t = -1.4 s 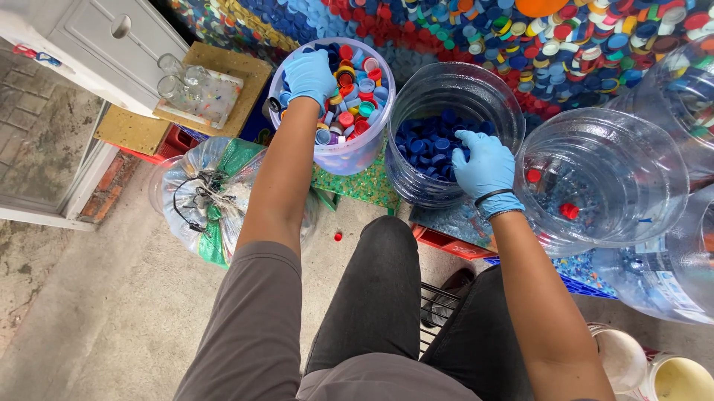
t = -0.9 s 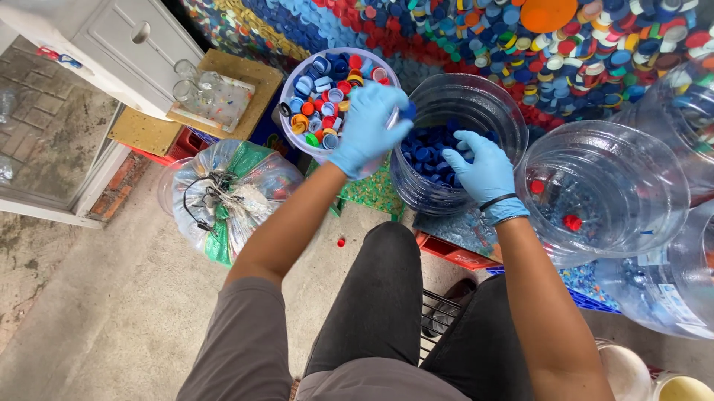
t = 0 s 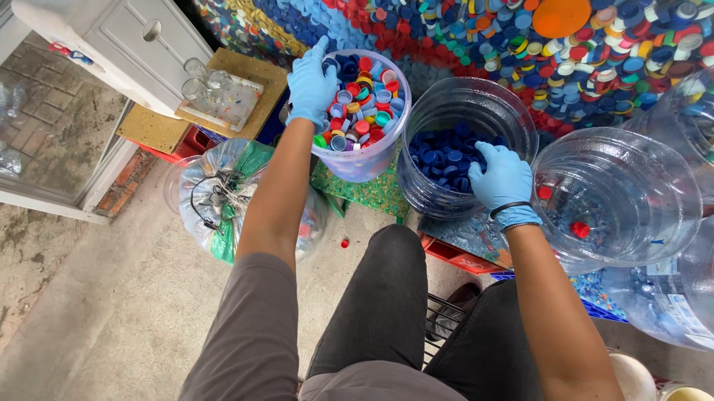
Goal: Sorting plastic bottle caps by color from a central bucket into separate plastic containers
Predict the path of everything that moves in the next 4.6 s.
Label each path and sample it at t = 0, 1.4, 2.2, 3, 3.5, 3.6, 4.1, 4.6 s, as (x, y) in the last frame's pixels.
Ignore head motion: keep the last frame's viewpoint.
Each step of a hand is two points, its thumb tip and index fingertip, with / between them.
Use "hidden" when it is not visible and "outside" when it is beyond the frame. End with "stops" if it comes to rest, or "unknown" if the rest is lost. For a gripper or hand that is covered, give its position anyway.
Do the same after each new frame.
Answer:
left hand: (330, 67)/(325, 37) (421, 109)/(418, 96) (346, 72)/(354, 65) (339, 66)/(333, 59) (432, 129)/(433, 122) (442, 138)/(445, 132) (355, 75)/(354, 65) (352, 75)/(348, 69)
right hand: (474, 163)/(478, 142) (452, 154)/(460, 132) (475, 165)/(479, 147) (470, 163)/(478, 147) (429, 152)/(447, 114) (434, 146)/(444, 120) (470, 161)/(477, 141) (466, 160)/(475, 141)

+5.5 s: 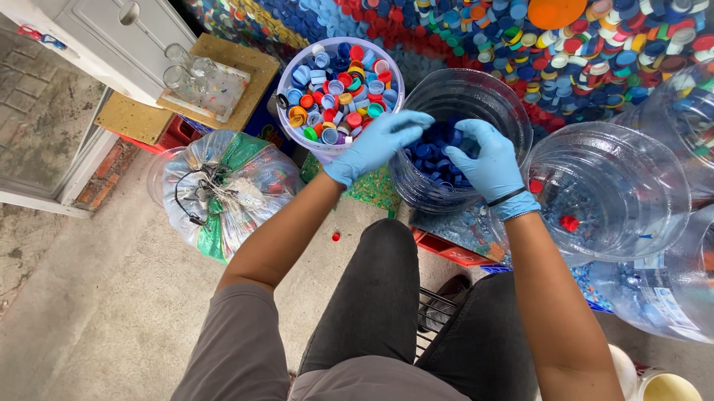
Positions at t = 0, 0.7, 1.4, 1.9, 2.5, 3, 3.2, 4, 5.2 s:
dark blue bottle cap: hidden hidden (350, 55) (436, 142) hidden hidden hidden hidden hidden
left hand: (423, 130)/(433, 118) (331, 79)/(340, 63) (362, 51)/(361, 61) (430, 148)/(433, 139) (294, 94)/(284, 76) (291, 84)/(288, 77) (301, 80)/(297, 84) (301, 95)/(289, 80) (312, 93)/(318, 85)
right hand: (447, 147)/(456, 121) (468, 155)/(473, 137) (461, 149)/(472, 123) (435, 154)/(433, 127) (458, 161)/(459, 145) (454, 160)/(457, 146) (455, 160)/(457, 147) (451, 159)/(458, 144) (451, 161)/(457, 139)

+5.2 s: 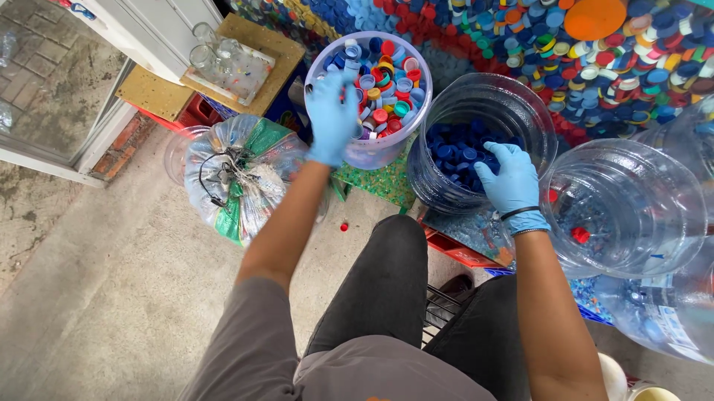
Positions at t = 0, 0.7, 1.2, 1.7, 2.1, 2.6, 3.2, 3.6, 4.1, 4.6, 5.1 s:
dark blue bottle cap: hidden hidden (488, 142) (503, 143) hidden hidden hidden hidden hidden hidden hidden
dark blue bottle cap: hidden hidden hidden hidden hidden hidden hidden (338, 55) (431, 148) hidden hidden
left hand: (350, 85)/(357, 78) (348, 52)/(353, 53) (479, 148)/(485, 144) (488, 152)/(498, 145) (420, 102)/(428, 93) (342, 64)/(333, 59) (338, 71)/(339, 58) (348, 64)/(346, 53) (430, 145)/(424, 129) (337, 81)/(343, 75) (357, 82)/(354, 71)
right hand: (478, 164)/(486, 142) (474, 162)/(484, 142) (485, 151)/(500, 122) (492, 152)/(505, 128) (505, 157)/(511, 135) (495, 160)/(502, 144) (487, 154)/(494, 137) (464, 145)/(470, 123) (423, 155)/(427, 132) (486, 164)/(492, 139) (487, 163)/(492, 146)

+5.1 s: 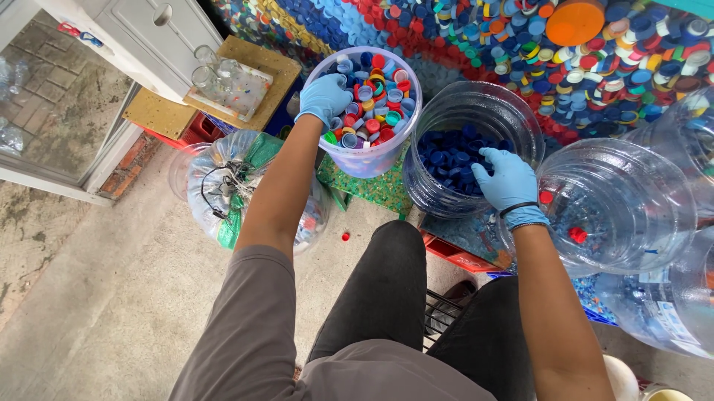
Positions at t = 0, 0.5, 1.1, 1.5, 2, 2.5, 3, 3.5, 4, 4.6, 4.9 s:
left hand: (350, 94)/(347, 84) (344, 100)/(358, 85) (347, 111)/(346, 95) (347, 110)/(348, 97) (398, 115)/(402, 107) (382, 112)/(387, 106) (343, 98)/(344, 94) (345, 91)/(344, 87) (374, 99)/(375, 101) (366, 80)/(373, 81) (347, 82)/(344, 81)
right hand: (477, 166)/(482, 149) (478, 164)/(482, 150) (477, 165)/(482, 150) (476, 165)/(482, 149) (430, 150)/(446, 110) (453, 154)/(457, 129) (483, 164)/(490, 144) (442, 147)/(450, 123) (429, 147)/(439, 118) (467, 157)/(475, 132) (475, 164)/(483, 146)

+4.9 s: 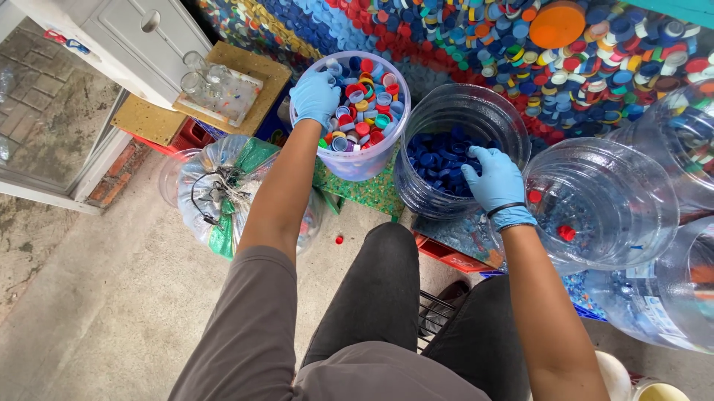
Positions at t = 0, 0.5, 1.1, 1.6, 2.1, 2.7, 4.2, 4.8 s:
left hand: (337, 87)/(333, 85) (347, 81)/(348, 90) (374, 98)/(376, 96) (375, 116)/(379, 109) (324, 106)/(330, 103) (343, 101)/(342, 82) (340, 115)/(346, 96) (411, 128)/(407, 114)
right hand: (464, 166)/(471, 148) (451, 160)/(462, 135) (394, 141)/(404, 111) (407, 137)/(411, 112) (468, 167)/(472, 149) (463, 165)/(471, 151) (432, 157)/(438, 134) (405, 151)/(411, 114)

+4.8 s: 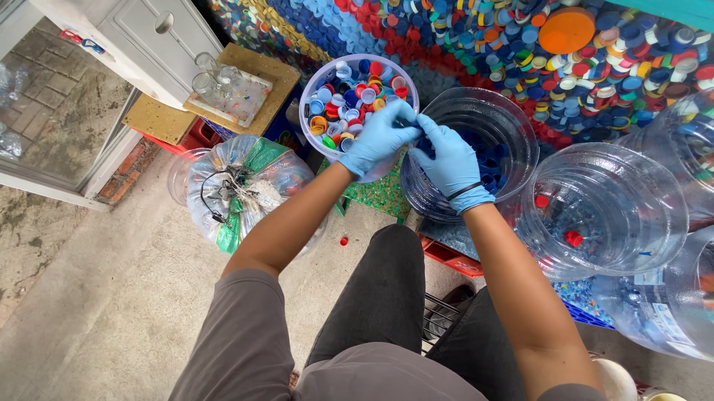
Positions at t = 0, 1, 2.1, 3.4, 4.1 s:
left hand: (420, 129)/(416, 116) (346, 100)/(348, 95) (335, 114)/(340, 103) (345, 145)/(341, 138) (356, 117)/(362, 106)
right hand: (414, 153)/(421, 116) (472, 166)/(479, 151) (470, 164)/(481, 143) (474, 168)/(480, 157) (454, 163)/(465, 135)

